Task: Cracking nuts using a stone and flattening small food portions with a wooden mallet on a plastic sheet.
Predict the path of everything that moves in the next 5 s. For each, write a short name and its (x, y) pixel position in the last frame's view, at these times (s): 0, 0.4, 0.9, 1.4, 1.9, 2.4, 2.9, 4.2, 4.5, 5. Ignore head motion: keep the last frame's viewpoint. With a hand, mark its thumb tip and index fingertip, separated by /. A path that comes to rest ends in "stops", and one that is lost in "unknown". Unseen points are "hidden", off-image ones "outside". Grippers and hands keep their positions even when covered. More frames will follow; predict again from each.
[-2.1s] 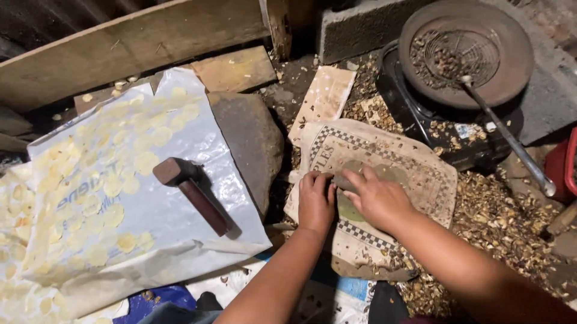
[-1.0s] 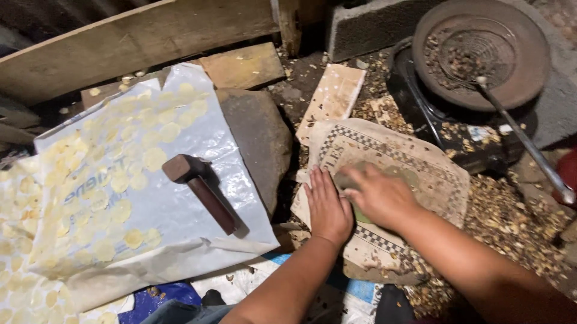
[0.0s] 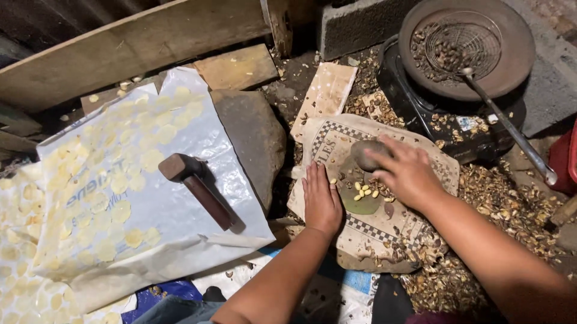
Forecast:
wooden mallet: (194, 184) (194, 184) (194, 184) (194, 184) (194, 184) (194, 184) (194, 184) (194, 184) (194, 184) (193, 162)
handful of pale nut kernels: (363, 191) (363, 191) (363, 191) (363, 191) (363, 191) (360, 191) (332, 196) (354, 201) (221, 95) hidden
left hand: (332, 187)/(322, 165) (346, 203)/(347, 185) (331, 190)/(334, 180) (320, 171)/(331, 173) (357, 196)/(355, 193) (358, 193)/(357, 187) (331, 180)/(340, 181) (350, 182)/(359, 183) (207, 81)/(211, 85) (185, 148)/(186, 143)
right hand: (374, 172)/(366, 154) (389, 205)/(393, 201) (407, 197)/(407, 188) (412, 192)/(411, 185) (401, 201)/(403, 195) (374, 197)/(371, 190) (372, 190)/(366, 184) (365, 200)/(363, 193) (373, 182)/(373, 175) (213, 177)/(223, 162)

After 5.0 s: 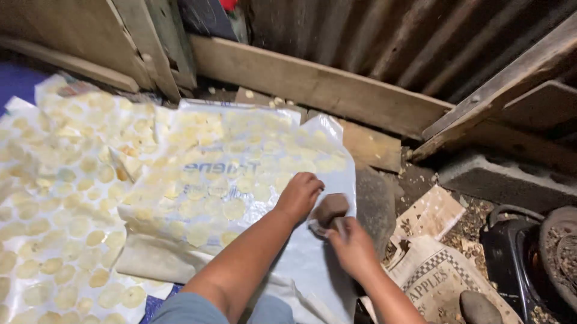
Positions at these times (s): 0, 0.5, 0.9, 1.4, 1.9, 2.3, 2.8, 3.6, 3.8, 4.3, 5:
wooden mallet: (334, 216) (386, 188) (349, 176) (369, 172) (347, 179) (350, 181) (334, 181) (394, 152) (329, 183) (332, 175) (322, 178)
left hand: (318, 192)/(322, 189) (340, 182)/(336, 180) (320, 185)/(318, 183) (329, 185)/(328, 171) (307, 188)/(305, 186) (314, 185)/(313, 184) (309, 187)/(304, 184) (319, 189)/(320, 169) (291, 192)/(290, 183) (295, 190)/(295, 187) (276, 189)/(279, 186)
right hand: (331, 235)/(341, 225) (380, 204)/(385, 205) (341, 189)/(361, 191) (366, 183)/(375, 195) (343, 189)/(363, 189) (345, 194)/(361, 198) (330, 195)/(352, 191) (374, 167)/(380, 174) (324, 197)/(343, 197) (327, 190)/(342, 192) (317, 193)/(333, 197)

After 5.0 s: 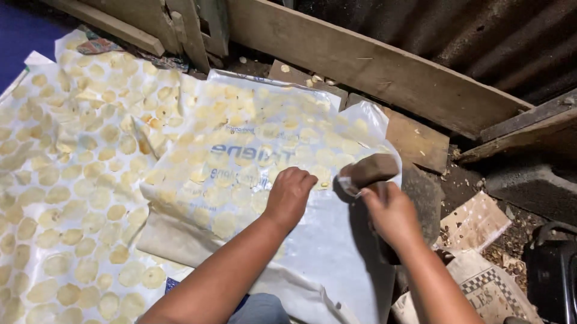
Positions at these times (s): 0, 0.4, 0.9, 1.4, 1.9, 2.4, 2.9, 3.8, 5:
wooden mallet: (373, 180) (394, 179) (356, 183) (347, 201) (450, 191) (357, 187) (400, 191) (341, 216) (341, 213)
white plastic sheet with blue lettering: (278, 184) (278, 184) (278, 184) (278, 184) (278, 184) (275, 192) (271, 192) (275, 182) (335, 190)
left hand: (313, 184)/(316, 180) (328, 182)/(327, 178) (301, 187)/(306, 183) (311, 191)/(310, 175) (320, 204)/(324, 190) (277, 193)/(274, 185) (307, 206)/(306, 188) (277, 174)/(260, 147) unknown
right hand: (361, 195)/(377, 200) (370, 185)/(379, 198) (349, 199)/(369, 196) (339, 223)/(357, 218) (415, 219)/(427, 203) (344, 209)/(365, 206) (361, 207)/(372, 233) (334, 237)/(350, 235) outside

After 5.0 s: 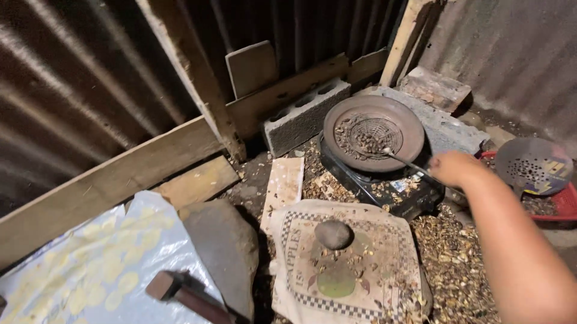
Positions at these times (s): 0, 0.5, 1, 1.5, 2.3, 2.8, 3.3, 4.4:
round grey stone: (334, 234) (334, 234) (334, 234) (329, 252) (384, 264) (353, 263) (366, 257) (356, 256)
handful of roasted nuts: (368, 142) (369, 141) (370, 140) (312, 282) hidden hidden hidden hidden
right hand: (429, 170)/(431, 168) (354, 134)/(367, 133) (368, 127)/(370, 132) (333, 255)/(323, 236) (381, 273)/(384, 250) (354, 277)/(348, 255) (356, 269)/(354, 245) (349, 266)/(354, 245)

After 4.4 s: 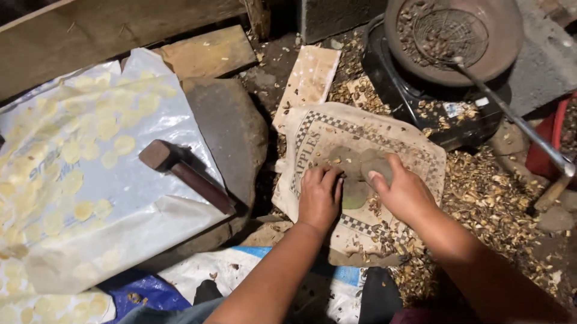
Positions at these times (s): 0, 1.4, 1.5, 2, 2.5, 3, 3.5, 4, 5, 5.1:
round grey stone: (376, 171) (370, 185) (369, 173) (367, 169) (350, 171) (362, 174) (348, 161) (370, 172) (347, 168) (344, 161)
left hand: (343, 181)/(343, 171) (348, 183)/(342, 178) (348, 184)/(341, 175) (335, 181)/(336, 173) (329, 185)/(332, 169) (340, 180)/(335, 172) (328, 184)/(331, 171) (335, 176)/(332, 160) (321, 183)/(308, 163) (318, 183)/(307, 162)
right hand: (368, 178)/(379, 159) (367, 194)/(370, 170) (364, 189)/(366, 165) (358, 183)/(363, 164) (352, 186)/(349, 161) (358, 183)/(356, 159) (352, 170)/(351, 149) (367, 182)/(371, 160) (350, 183)/(347, 159) (345, 178)/(343, 154)

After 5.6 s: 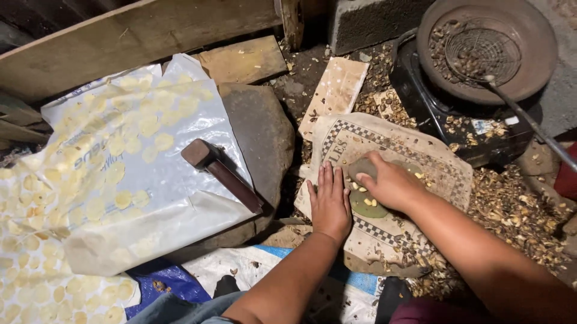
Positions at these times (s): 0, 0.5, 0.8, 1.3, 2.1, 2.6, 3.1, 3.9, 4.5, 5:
round grey stone: (362, 170) (369, 154) (367, 164) stops
handful of roasted nuts: (365, 196) (365, 196) (365, 196) (365, 196) (365, 196) (365, 196) (361, 193) (415, 197) (366, 193) (366, 214)
left hand: (348, 191)/(339, 169) (346, 189)/(338, 167) (349, 199)/(342, 176) (390, 249)/(400, 235) (342, 193)/(339, 192) (335, 192)/(328, 203) (351, 196)/(354, 189) (356, 186)/(355, 187) (364, 191)/(371, 184) (361, 193)/(376, 197)
right hand: (363, 180)/(365, 161) (380, 166)/(370, 145) (423, 176)/(421, 170) (428, 195)/(411, 178) (412, 185)/(415, 187) (391, 195)/(389, 195) (373, 202)/(364, 193) (409, 186)/(401, 186) (408, 192)/(397, 186) (401, 201)/(392, 198)

